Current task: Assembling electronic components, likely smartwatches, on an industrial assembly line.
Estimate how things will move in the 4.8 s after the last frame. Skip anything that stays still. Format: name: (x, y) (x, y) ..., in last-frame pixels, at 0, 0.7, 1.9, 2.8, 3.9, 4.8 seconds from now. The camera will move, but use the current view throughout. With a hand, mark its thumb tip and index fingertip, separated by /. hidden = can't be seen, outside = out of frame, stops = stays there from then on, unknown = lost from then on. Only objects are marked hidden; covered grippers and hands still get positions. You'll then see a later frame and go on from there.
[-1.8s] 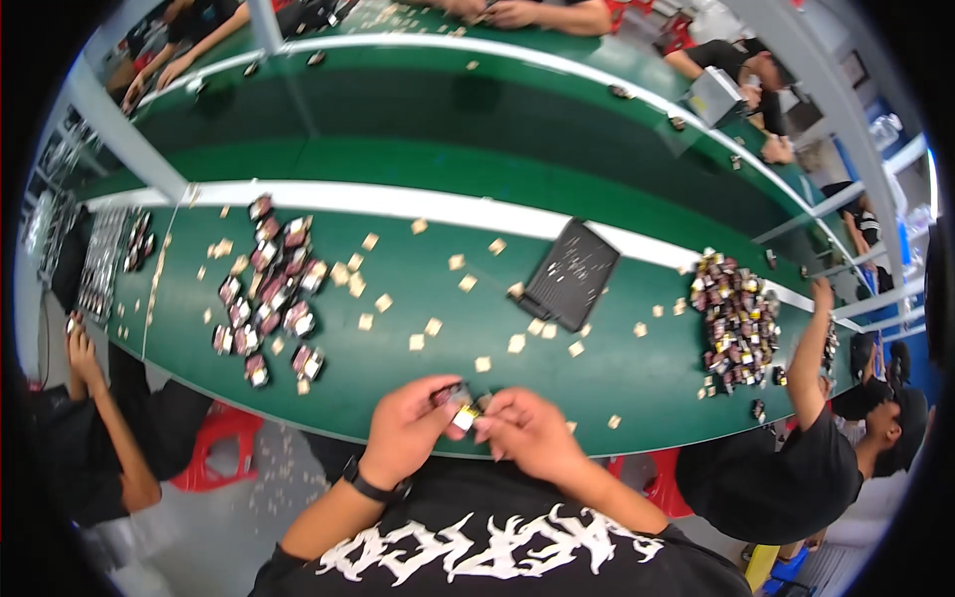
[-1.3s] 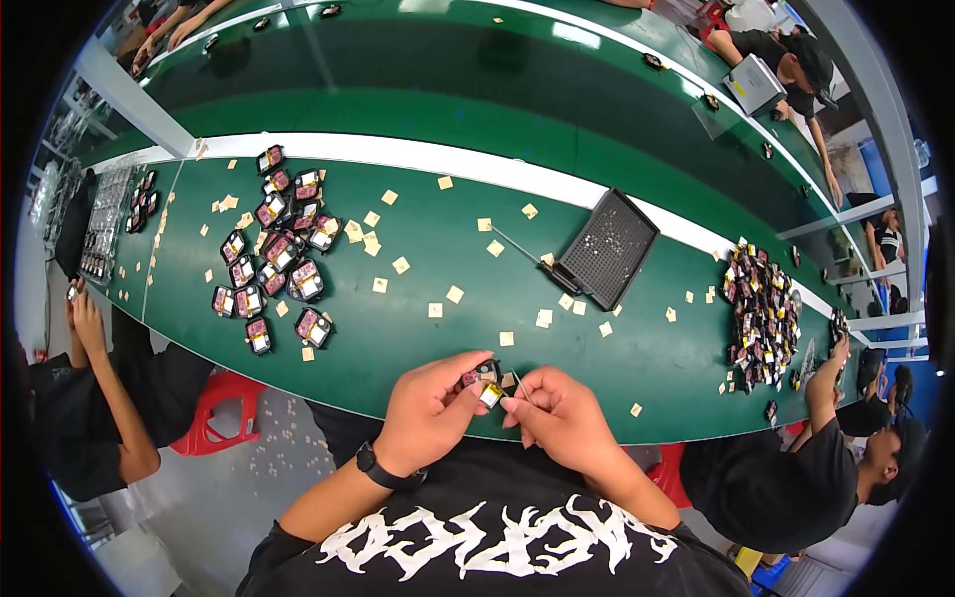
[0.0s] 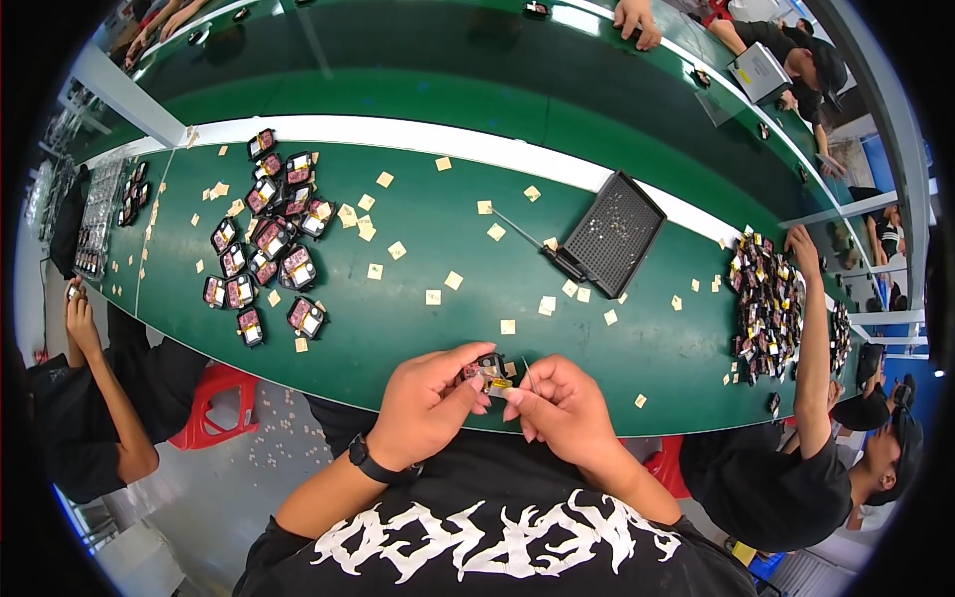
metal tweezers: (528, 373) (527, 390) (539, 370) (572, 352) (511, 404) (505, 404)
left hand: (475, 383)/(490, 352) (478, 376)/(488, 351) (473, 393)/(488, 361) (467, 387)/(492, 348) (460, 400)/(505, 353) (465, 400)/(503, 352)
right hand: (511, 394)/(519, 390) (500, 402)/(501, 377) (497, 372)/(505, 364) (549, 370)/(552, 384) (538, 406)/(526, 387) (536, 404)/(523, 387)

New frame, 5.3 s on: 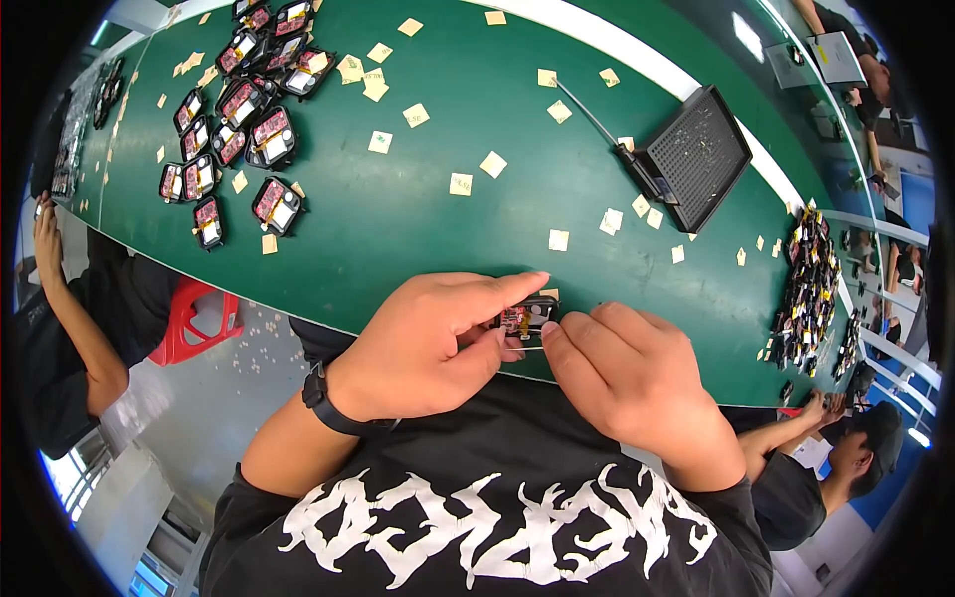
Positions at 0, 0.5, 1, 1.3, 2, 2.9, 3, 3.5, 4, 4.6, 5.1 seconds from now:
metal tweezers: (531, 348) (574, 345) (544, 319) (546, 315) (556, 333) (702, 295) (749, 297) (770, 255) (776, 247) (782, 239) (778, 260)
black smartwatch case with circuit board: (528, 318) (522, 315) (523, 301) (528, 297) (519, 311) (522, 300) (530, 304) (199, 182) (205, 228) stops
left hand: (483, 334)/(541, 281) (509, 328)/(536, 298) (513, 320)/(533, 288) (516, 318)/(536, 286) (510, 323)/(526, 299) (500, 317)/(535, 285) (505, 314)/(530, 279) (208, 173)/(191, 159) unknown
right hand: (576, 354)/(568, 333) (590, 355)/(594, 340) (576, 346)/(567, 316) (576, 346)/(568, 315) (558, 340)/(559, 329) (710, 293)/(714, 294) (750, 291)/(760, 284) (776, 269)/(779, 250) (771, 283)/(780, 270) (784, 256)/(788, 237) (771, 269)/(778, 259)

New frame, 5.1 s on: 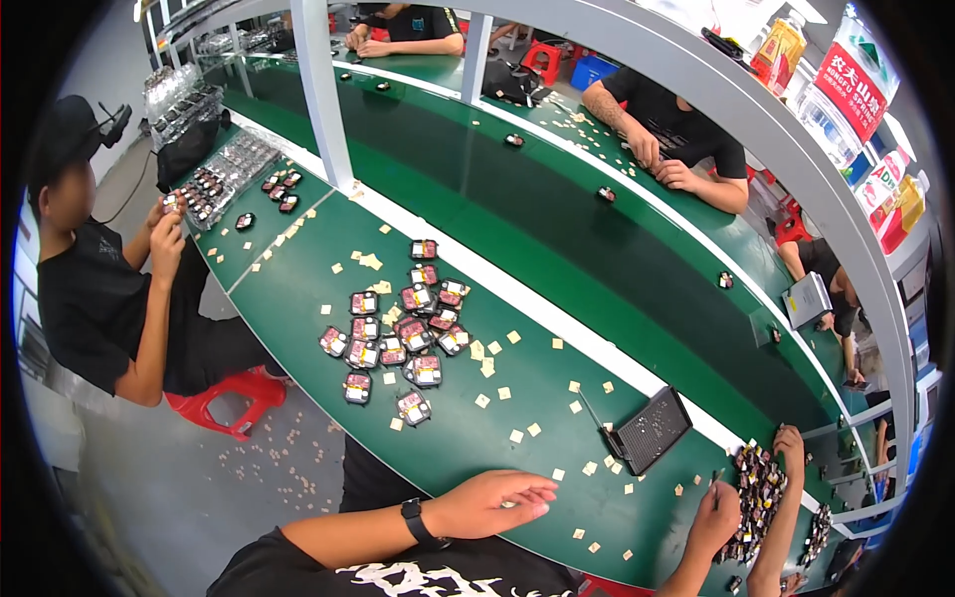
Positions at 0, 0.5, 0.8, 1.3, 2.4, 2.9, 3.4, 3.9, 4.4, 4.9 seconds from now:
metal tweezers: (716, 490) (570, 514) (558, 503) (540, 508) (530, 502) (557, 492) (555, 487) (556, 477) (557, 481) (634, 492)
black smartwatch case with circuit board: hidden (539, 498) (512, 476) (517, 477) (512, 476) (511, 474) (513, 471) (513, 472) (520, 475) (509, 480)
left hand: (542, 516)/(557, 485) (536, 485)/(556, 479) (507, 467)/(511, 461) (510, 476)/(521, 457) (506, 477)/(506, 465) (507, 476)/(503, 462) (509, 477)/(508, 464) (502, 479)/(512, 467) (508, 485)/(524, 460) (506, 486)/(519, 471)
right hand: (711, 497)/(716, 488) (571, 519)/(575, 508) (554, 502)/(551, 497) (523, 495)/(538, 502) (512, 499)/(522, 483) (526, 488)/(526, 484) (523, 479)/(520, 477) (518, 478)/(532, 474) (525, 478)/(529, 473) (632, 499)/(635, 494)

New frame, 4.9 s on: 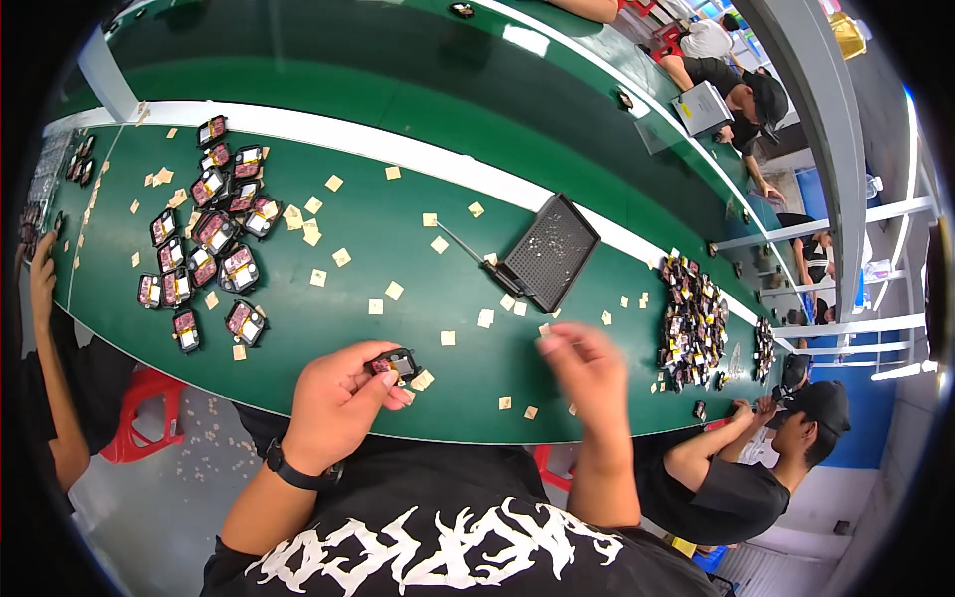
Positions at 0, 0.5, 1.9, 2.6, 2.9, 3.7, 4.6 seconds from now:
metal tweezers: (552, 331) (665, 277) (454, 363) (443, 419) (449, 412) (441, 391) (456, 384)
black smartwatch case with circuit board: (392, 366) (304, 350) (204, 306) stops
black smartwatch case with circuit board: hidden hidden (387, 362) (403, 374) (401, 369) (402, 379) (408, 377)
left hand: (390, 376)/(399, 350) (297, 359)/(298, 339) (395, 378)/(394, 329) (390, 384)/(395, 337) (389, 380)/(392, 334) (390, 387)/(405, 342) (394, 395)/(404, 346)
right hand: (552, 340)/(554, 333) (668, 288)/(669, 272) (446, 373)/(458, 395) (410, 401)/(425, 399) (413, 386)/(432, 388) (430, 398)/(410, 369) (414, 388)/(414, 379)

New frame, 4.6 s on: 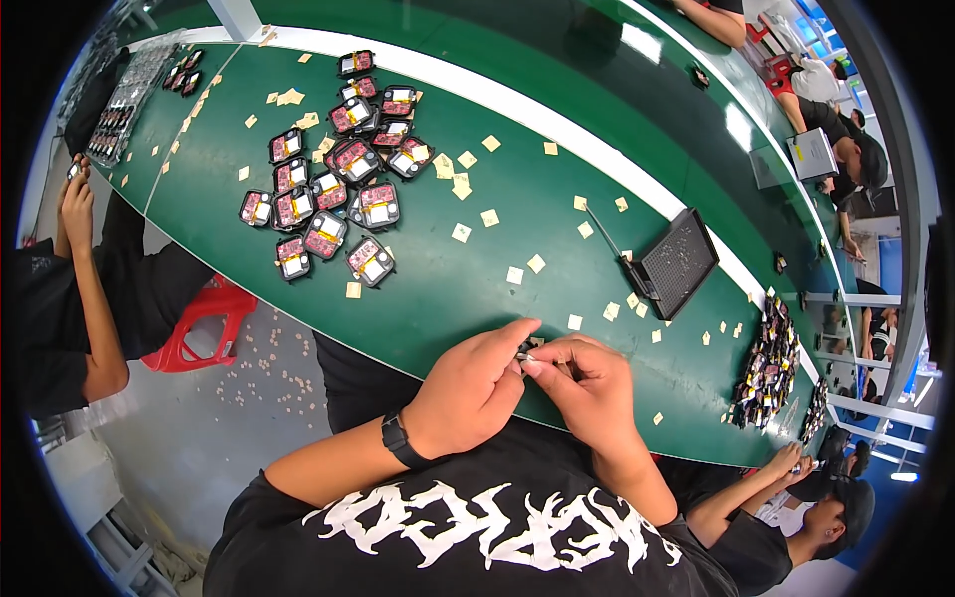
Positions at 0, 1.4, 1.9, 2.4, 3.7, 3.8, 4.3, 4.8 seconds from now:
metal tweezers: (571, 369) (736, 375) (740, 372) (746, 370) (593, 377) (587, 380) (569, 397) (575, 406)
black smartwatch case with circuit board: (528, 352) (512, 348) (523, 354) (385, 268) hidden hidden hidden hidden
left hand: (510, 367)/(534, 321) (491, 375)/(528, 301) (498, 374)/(548, 314) (388, 275)/(372, 229) (532, 361)/(546, 312) (527, 356)/(541, 308) (526, 354)/(535, 311) (529, 354)/(547, 319)
right hand: (530, 364)/(532, 355) (726, 375)/(740, 360) (739, 380)/(749, 363) (745, 377)/(758, 368) (590, 376)/(584, 369) (581, 373)/(572, 392) (566, 375)/(558, 379) (558, 370)/(566, 370)

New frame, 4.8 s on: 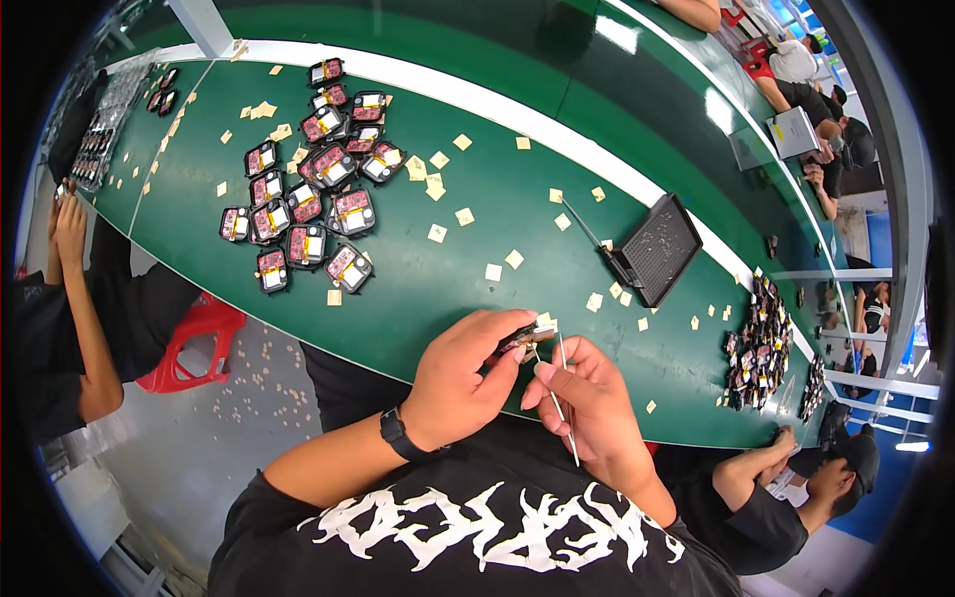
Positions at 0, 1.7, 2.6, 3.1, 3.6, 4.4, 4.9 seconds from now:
metal tweezers: (564, 400) (579, 349) (655, 330) (728, 365) (732, 360) (715, 357) (630, 379)
black smartwatch case with circuit board: (521, 339) (528, 343) (517, 346) (523, 350) (525, 360) (517, 351) (310, 197)
black smartwatch case with circuit board: hidden hidden hidden hidden (733, 345) (712, 336) (625, 344)
left hand: (513, 350)/(528, 314) (513, 359)/(533, 319) (513, 363)/(534, 323) (506, 363)/(537, 321) (494, 380)/(550, 330) (507, 362)/(535, 326) (306, 199)/(301, 172)
right hand: (543, 364)/(552, 364) (536, 355)/(536, 348) (645, 335)/(644, 336) (723, 368)/(734, 354) (731, 362)/(737, 352) (713, 360)/(718, 344) (626, 371)/(632, 361)

